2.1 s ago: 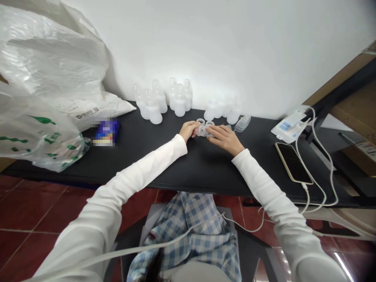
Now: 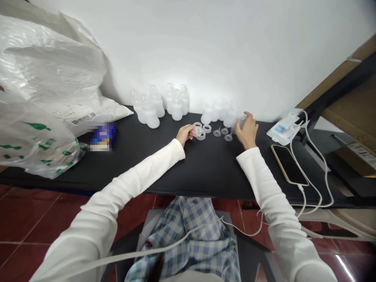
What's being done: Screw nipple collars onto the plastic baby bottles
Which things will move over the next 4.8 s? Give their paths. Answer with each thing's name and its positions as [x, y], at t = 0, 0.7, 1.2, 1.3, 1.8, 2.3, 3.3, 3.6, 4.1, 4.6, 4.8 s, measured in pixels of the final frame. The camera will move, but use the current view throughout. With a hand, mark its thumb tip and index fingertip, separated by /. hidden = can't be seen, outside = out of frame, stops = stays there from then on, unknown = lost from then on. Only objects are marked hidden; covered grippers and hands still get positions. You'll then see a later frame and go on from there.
translucent screw collar: [197, 130] [196, 129] [204, 128] [204, 128] [203, 130] [188, 127] hidden hidden hidden hidden hidden
clear silicone nipple: [201, 129] [200, 128] [209, 128] [209, 128] [208, 130] [212, 130] hidden hidden hidden hidden hidden
cluster of translucent screw collars: [203, 131] [203, 131] [203, 131] [203, 131] [203, 131] [203, 131] [201, 132] [193, 131] [170, 128] [165, 132] [165, 132]
left hand: [197, 124]/[192, 131] [197, 123]/[193, 129] [205, 128]/[202, 130] [206, 129]/[203, 130] [205, 131]/[202, 126] [189, 118]/[189, 127] [204, 137]/[210, 129] [196, 137]/[200, 129] [177, 134]/[177, 127] [160, 114]/[145, 111] [159, 114]/[146, 112]
right hand: [238, 121]/[243, 113] [239, 119]/[243, 110] [209, 132]/[209, 126] [208, 132]/[209, 129] [207, 134]/[208, 135] [215, 132]/[211, 130] [209, 140]/[205, 145] stops

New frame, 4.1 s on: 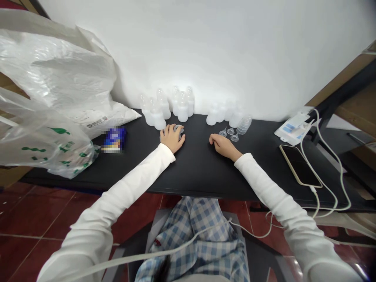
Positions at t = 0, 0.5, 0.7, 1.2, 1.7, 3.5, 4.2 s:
frosted plastic baby bottle: [159, 119] [159, 119] [158, 116] [205, 123] [216, 132] [203, 123] [204, 125]
clear dome bottle cap: [153, 103] [153, 103] [154, 103] [225, 125] [237, 132] hidden [249, 119]
translucent screw collar: [154, 110] [154, 110] [155, 110] [219, 124] [230, 132] [206, 111] [207, 114]
clear silicone nipple: hidden hidden hidden [224, 125] hidden [207, 105] [208, 107]
left hand: [183, 135]/[183, 128] [166, 116]/[152, 114] [165, 116]/[153, 115] [196, 127]/[202, 117] [213, 140]/[213, 126] [200, 117]/[201, 125] [207, 127]/[203, 125]
right hand: [216, 142]/[212, 145] [215, 142]/[212, 144] [215, 142]/[211, 145] [234, 123]/[227, 122] [238, 119]/[234, 132] unknown

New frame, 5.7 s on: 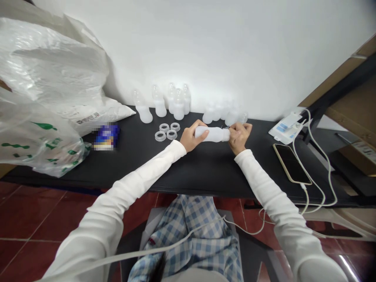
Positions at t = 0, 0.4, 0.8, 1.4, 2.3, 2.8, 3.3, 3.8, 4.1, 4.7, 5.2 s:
frosted plastic baby bottle: [209, 134] [209, 135] [217, 134] [214, 134] [201, 127] [196, 116] [198, 109] [206, 109] stops
translucent screw collar: [227, 135] [225, 135] [232, 132] [229, 134] [217, 129] [235, 122] [237, 122] [241, 123] [237, 124] [206, 130] [196, 128]
clear silicone nipple: [232, 135] [231, 136] hidden hidden [222, 130] [238, 122] [239, 122] [243, 122] [241, 123] [212, 131] [214, 129]
left hand: [210, 131]/[205, 130] [207, 122]/[203, 137] [215, 143]/[218, 133] [209, 123]/[204, 133] [197, 118]/[195, 119] [198, 121]/[188, 116] [200, 118]/[195, 111] [208, 115]/[203, 109] [204, 119]/[204, 113] [208, 126]/[205, 130] [194, 121]/[195, 133]
right hand: [235, 128]/[230, 136] [230, 131]/[229, 135] [238, 126]/[227, 126] [231, 126]/[226, 128] [211, 134]/[214, 126] [225, 121]/[234, 115] [230, 120]/[235, 115] [232, 119]/[240, 116] [229, 119]/[236, 119] [209, 132]/[208, 129] [214, 133]/[211, 129]

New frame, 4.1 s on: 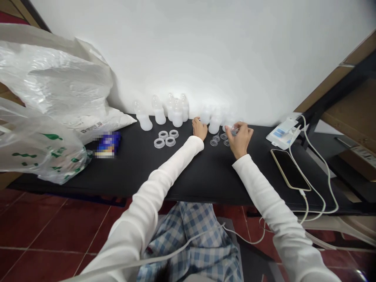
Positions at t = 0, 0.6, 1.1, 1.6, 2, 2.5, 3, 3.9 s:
translucent screw collar: [234, 130] [203, 137] [194, 135] [199, 140] [199, 139] [179, 135] hidden hidden
clear silicone nipple: [237, 129] [209, 138] [210, 136] [224, 140] [224, 140] [224, 140] [224, 137] hidden
frosted plastic baby bottle: [145, 121] [145, 121] [145, 121] [145, 121] [145, 121] [145, 121] [145, 121] [199, 130]
clear dome bottle cap: [137, 105] [137, 105] [137, 105] [137, 105] [137, 105] [137, 105] [137, 105] [218, 131]
translucent screw collar: [140, 112] [140, 112] [140, 112] [140, 112] [140, 112] [140, 112] [140, 112] [213, 131]
left hand: [202, 126]/[202, 119] [205, 133]/[203, 137] [192, 128]/[193, 140] [197, 144]/[194, 141] [200, 146]/[202, 143] [183, 139]/[184, 132] [179, 131]/[174, 121] [192, 132]/[199, 125]
right hand: [225, 126]/[232, 126] [206, 139]/[206, 136] [210, 139]/[208, 135] [221, 145]/[221, 143] [222, 145]/[222, 143] [223, 145]/[222, 143] [221, 139]/[222, 137] [226, 131]/[220, 125]

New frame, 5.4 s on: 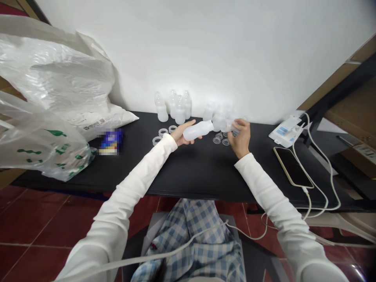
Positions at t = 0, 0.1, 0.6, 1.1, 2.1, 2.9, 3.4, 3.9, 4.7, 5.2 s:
frosted plastic baby bottle: [198, 130] [199, 127] [206, 118] [212, 116] stops
clear dome bottle cap: [234, 125] [237, 123] [245, 121] [251, 116] [221, 136] [213, 134] [213, 134] [238, 123] [249, 120] [249, 122]
translucent screw collar: [229, 125] [232, 121] [242, 124] [249, 123] [213, 136] [205, 134] [203, 134] [197, 134] stops
clear silicone nipple: [233, 125] [235, 123] [244, 121] [251, 117] [219, 136] [210, 134] [206, 134] [200, 132] stops
left hand: [197, 119]/[202, 131] [199, 121]/[201, 126] [207, 125]/[201, 119] [214, 124]/[208, 118] [213, 132]/[209, 137] [208, 129]/[202, 134] [208, 129]/[202, 135] [195, 128]/[193, 131] stops
right hand: [228, 128]/[230, 124] [230, 126]/[236, 119] [236, 122]/[250, 118] [242, 121]/[254, 116] [215, 132]/[221, 137] [211, 139]/[208, 132] [209, 137]/[209, 132] [234, 126]/[231, 119] [245, 121]/[249, 114] [245, 122]/[248, 115]

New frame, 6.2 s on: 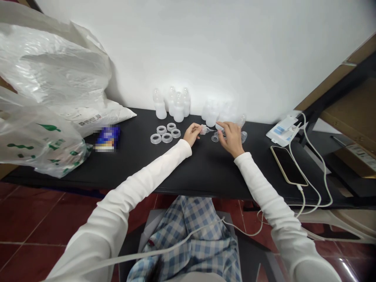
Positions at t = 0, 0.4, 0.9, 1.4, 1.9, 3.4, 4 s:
translucent screw collar: [203, 129] [208, 128] [201, 133] [195, 130] hidden hidden hidden
clear silicone nipple: [209, 130] [212, 129] [213, 132] [214, 131] [216, 127] hidden hidden
capped frosted baby bottle: [178, 109] [178, 109] [178, 109] [178, 109] [178, 109] [177, 107] [189, 116]
left hand: [204, 125]/[200, 130] [209, 130]/[204, 130] [205, 121]/[205, 132] [199, 133]/[197, 128] [189, 130]/[187, 126] [176, 129]/[173, 123] [180, 127]/[177, 119]
right hand: [219, 130]/[217, 122] [211, 133]/[212, 131] [215, 133]/[212, 133] [215, 133]/[214, 128] [215, 126]/[215, 126] [166, 108]/[171, 94] [182, 114]/[186, 100]

